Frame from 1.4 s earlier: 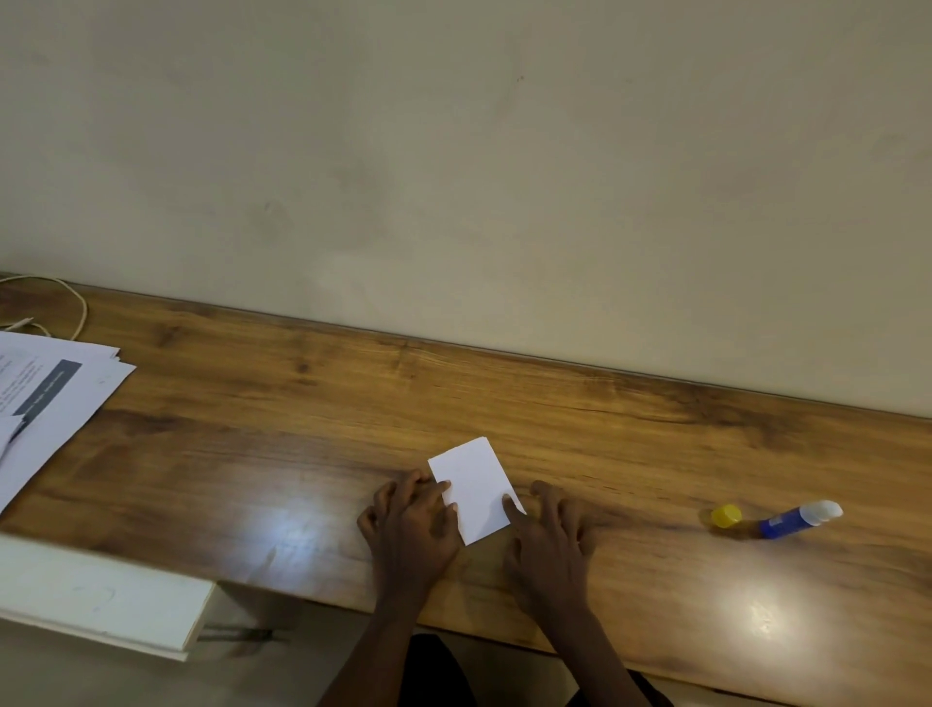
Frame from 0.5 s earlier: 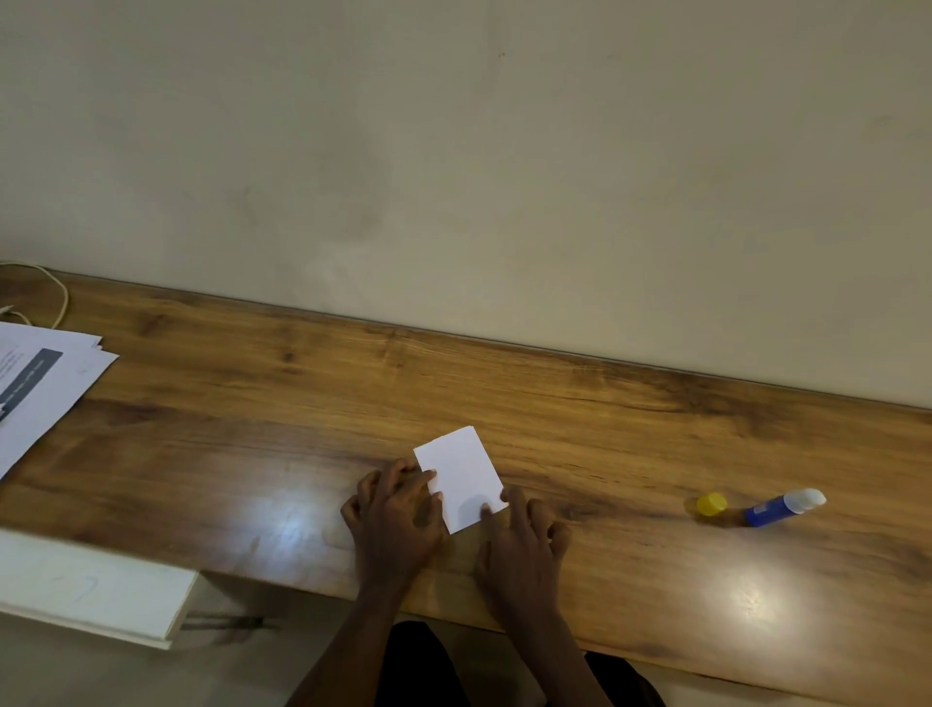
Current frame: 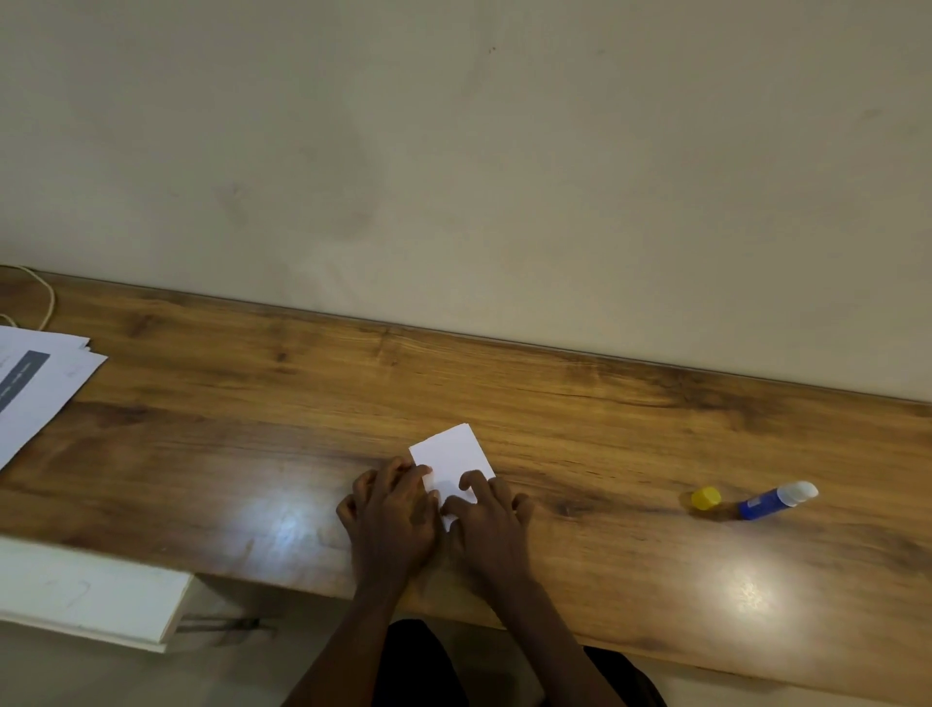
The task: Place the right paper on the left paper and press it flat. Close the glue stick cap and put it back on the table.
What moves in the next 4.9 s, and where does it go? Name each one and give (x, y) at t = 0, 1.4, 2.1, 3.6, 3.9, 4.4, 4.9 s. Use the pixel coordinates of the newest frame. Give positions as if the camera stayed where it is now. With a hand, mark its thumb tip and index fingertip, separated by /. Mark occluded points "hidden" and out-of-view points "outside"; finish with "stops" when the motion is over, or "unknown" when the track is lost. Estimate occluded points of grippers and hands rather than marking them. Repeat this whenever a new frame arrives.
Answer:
small white paper: (454, 469) (454, 469) (454, 469) (571, 409) (562, 411) stops
left hand: (431, 497)/(421, 472) (434, 501)/(418, 475) (432, 501)/(421, 477) (430, 484)/(418, 460) (434, 491)/(421, 465) (446, 492)/(425, 465) (716, 517)/(677, 443)
right hand: (448, 512)/(442, 496) (466, 484)/(485, 435) (466, 488)/(492, 478) (593, 427)/(595, 425) (581, 424)/(595, 418) (667, 423)/(665, 414) (833, 476)/(871, 440)

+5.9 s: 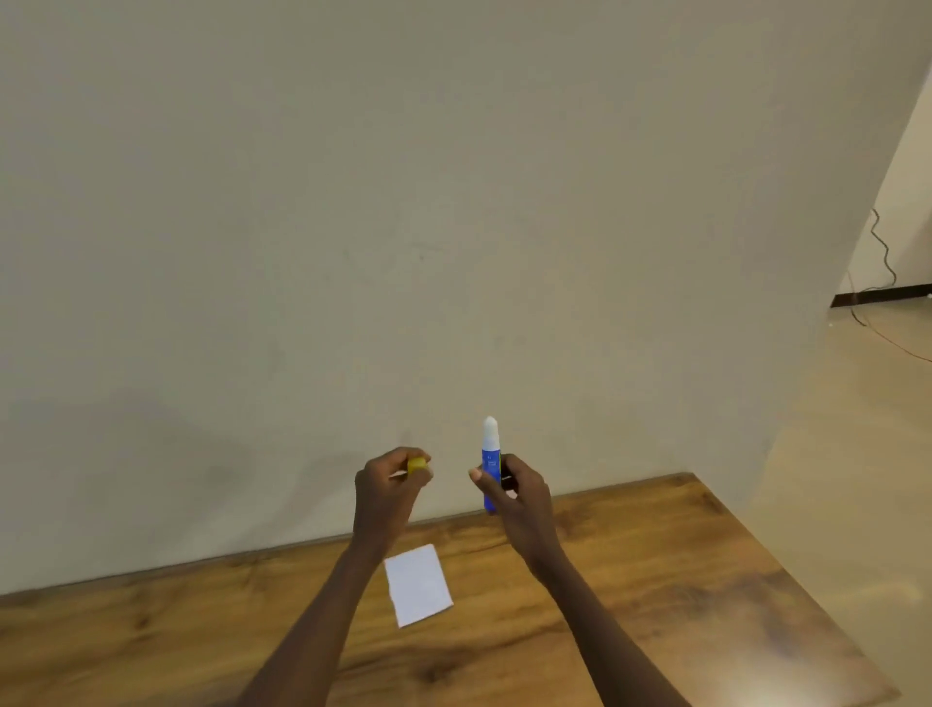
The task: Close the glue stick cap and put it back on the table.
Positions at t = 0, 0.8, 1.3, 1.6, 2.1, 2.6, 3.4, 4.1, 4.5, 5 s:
blue glue stick: (491, 464) (358, 377) (377, 378) (369, 378) (367, 384) (377, 381) (378, 385) (377, 373) (381, 380) (382, 381)
yellow glue cap: (417, 465) (332, 377) (343, 372) (333, 368) (334, 374) (342, 369) (342, 369) (339, 358) (345, 363) (346, 363)
left hand: (426, 469)/(431, 462) (361, 373)/(354, 363) (377, 367)/(379, 358) (368, 365)/(366, 352) (365, 371)/(366, 356) (370, 367)/(373, 352) (374, 366)/(374, 352) (370, 355)/(373, 338) (376, 359)/(378, 338) (374, 363)/(376, 342)
right hand: (471, 469)/(479, 481) (339, 404)/(350, 404) (403, 396)/(366, 425) (407, 390)/(360, 405) (403, 395)/(359, 416) (409, 400)/(369, 420) (409, 400)/(368, 419) (396, 409)/(376, 407) (408, 399)/(367, 418) (404, 402)/(366, 415)

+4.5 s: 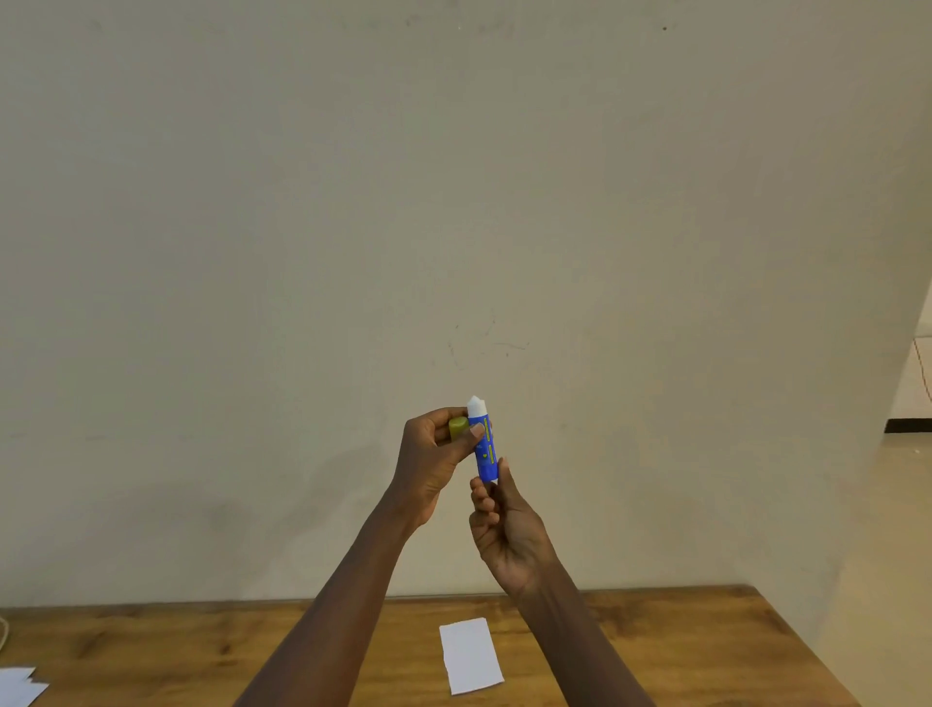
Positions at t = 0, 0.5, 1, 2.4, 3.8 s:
blue glue stick: (484, 443) (484, 444) (493, 455) (479, 472) (555, 628)
yellow glue cap: (459, 427) (459, 428) (466, 439) (459, 431) (557, 607)
left hand: (481, 427)/(483, 411) (479, 430)/(479, 414) (494, 429)/(475, 432) (478, 422)/(483, 418) (492, 615)/(462, 583)
right hand: (499, 461)/(468, 472) (496, 462)/(468, 469) (494, 488)/(503, 477) (481, 489)/(476, 485) (554, 645)/(560, 647)

